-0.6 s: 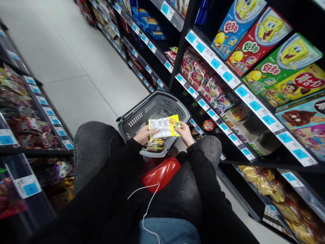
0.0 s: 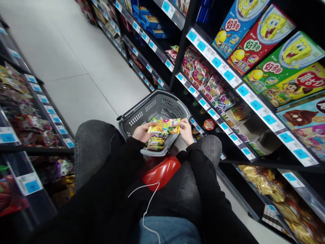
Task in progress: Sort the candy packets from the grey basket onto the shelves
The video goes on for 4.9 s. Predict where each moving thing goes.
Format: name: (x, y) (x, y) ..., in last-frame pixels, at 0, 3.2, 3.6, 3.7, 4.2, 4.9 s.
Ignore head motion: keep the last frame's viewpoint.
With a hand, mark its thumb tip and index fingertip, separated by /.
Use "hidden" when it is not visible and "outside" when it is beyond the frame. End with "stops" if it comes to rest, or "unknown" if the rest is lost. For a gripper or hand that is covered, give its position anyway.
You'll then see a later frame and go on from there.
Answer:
yellow candy packet: hidden hidden (172, 148) (180, 143) (188, 122) (188, 134)

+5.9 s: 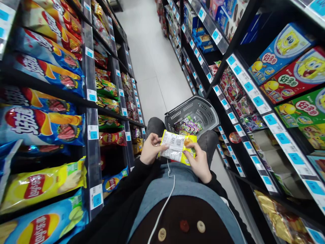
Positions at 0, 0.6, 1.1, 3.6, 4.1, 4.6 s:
yellow candy packet: (178, 147) (176, 151) (180, 146) (186, 132) (186, 132) hidden
left hand: (170, 147)/(159, 141) (170, 149)/(167, 147) (165, 145)/(166, 143) (155, 133)/(146, 126) (182, 136)/(192, 139) (179, 150)/(184, 135)
right hand: (185, 151)/(185, 147) (188, 154)/(184, 155) (196, 153)/(191, 146) (268, 141)/(265, 140) (208, 149)/(201, 148) (206, 148)/(201, 142)

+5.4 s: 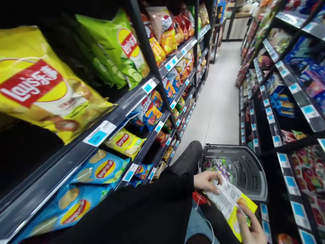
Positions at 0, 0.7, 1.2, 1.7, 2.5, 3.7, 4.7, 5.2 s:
yellow candy packet: (231, 204) (228, 203) (225, 198) (220, 190) (221, 191) (215, 173) (219, 174) (219, 174)
left hand: (220, 197)/(220, 186) (217, 194)/(216, 190) (215, 195)/(210, 178) (212, 183)/(212, 178) (210, 179)/(212, 179) (191, 164)/(190, 152) stops
right hand: (236, 211)/(237, 208) (229, 214)/(230, 208) (225, 209)/(230, 207) (230, 203)/(244, 193) (231, 206)/(227, 200) (213, 177)/(214, 178) unknown

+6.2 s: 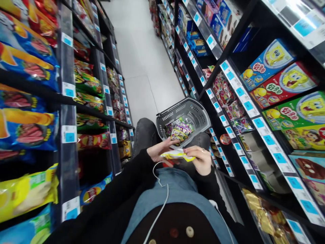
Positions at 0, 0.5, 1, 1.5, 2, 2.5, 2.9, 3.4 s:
yellow candy packet: (178, 155) (180, 146) (183, 147) (184, 149) (187, 150) (182, 149) (182, 150) (182, 147)
left hand: (174, 140)/(182, 143) (167, 151)/(167, 135) (173, 151)/(172, 143) (173, 150)/(169, 150) (171, 149)/(174, 145) (176, 154)/(172, 153) (175, 157)/(175, 150) (168, 145)/(174, 148)
right hand: (189, 155)/(185, 158) (196, 151)/(197, 139) (192, 151)/(191, 149) (191, 154)/(187, 153) (194, 156)/(192, 156) (188, 155)/(190, 154) (190, 155)/(203, 139) (196, 149)/(192, 145)

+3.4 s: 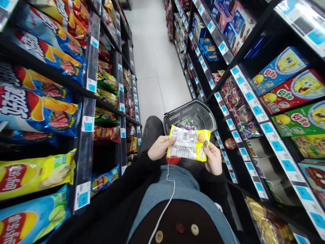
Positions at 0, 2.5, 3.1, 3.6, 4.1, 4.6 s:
yellow candy packet: (188, 144) (185, 132) stops
blue and white candy packet: hidden hidden hidden hidden (214, 137) (192, 146)
left hand: (177, 139)/(181, 143) (157, 139)/(147, 130) (156, 138)/(147, 129) (156, 138)/(147, 130) (179, 130)/(184, 131) (179, 146)/(186, 132)

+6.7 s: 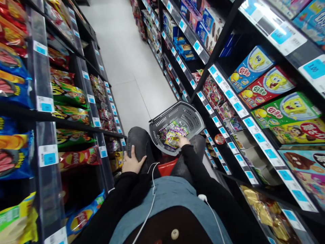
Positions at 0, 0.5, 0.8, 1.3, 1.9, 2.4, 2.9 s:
blue and white candy packet: hidden hidden hidden (226, 131) (176, 156) stops
left hand: (145, 155)/(132, 146) (145, 154)/(132, 146) (145, 154)/(132, 146) (156, 152)/(150, 143) (167, 155)/(169, 142) (169, 158)/(168, 150) (168, 158)/(170, 153)

